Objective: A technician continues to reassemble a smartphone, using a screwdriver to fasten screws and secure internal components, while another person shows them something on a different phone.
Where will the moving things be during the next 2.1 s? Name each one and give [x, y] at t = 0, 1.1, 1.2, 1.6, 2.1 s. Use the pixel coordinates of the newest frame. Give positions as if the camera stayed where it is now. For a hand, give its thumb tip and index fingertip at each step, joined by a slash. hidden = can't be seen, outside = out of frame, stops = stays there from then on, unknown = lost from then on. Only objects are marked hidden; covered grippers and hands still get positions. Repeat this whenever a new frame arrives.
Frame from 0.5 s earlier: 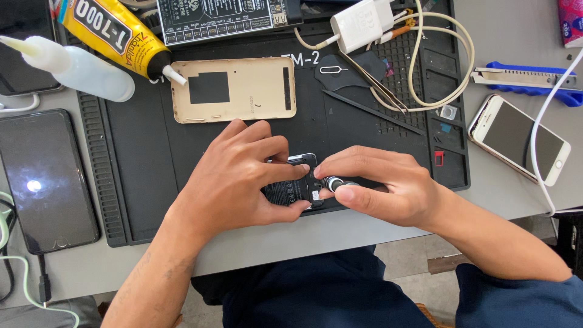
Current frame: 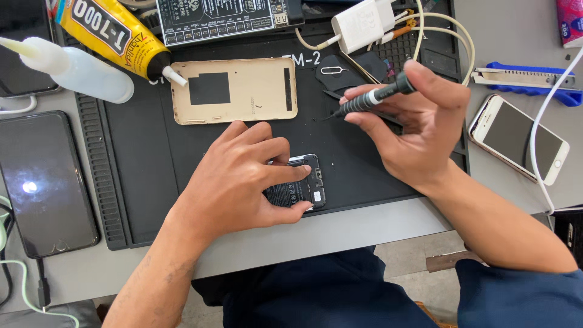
black precision screwdriver: [369, 99] [343, 128] stops
right hand: [353, 115]/[411, 73] [330, 148]/[346, 84] [331, 150]/[345, 86] stops

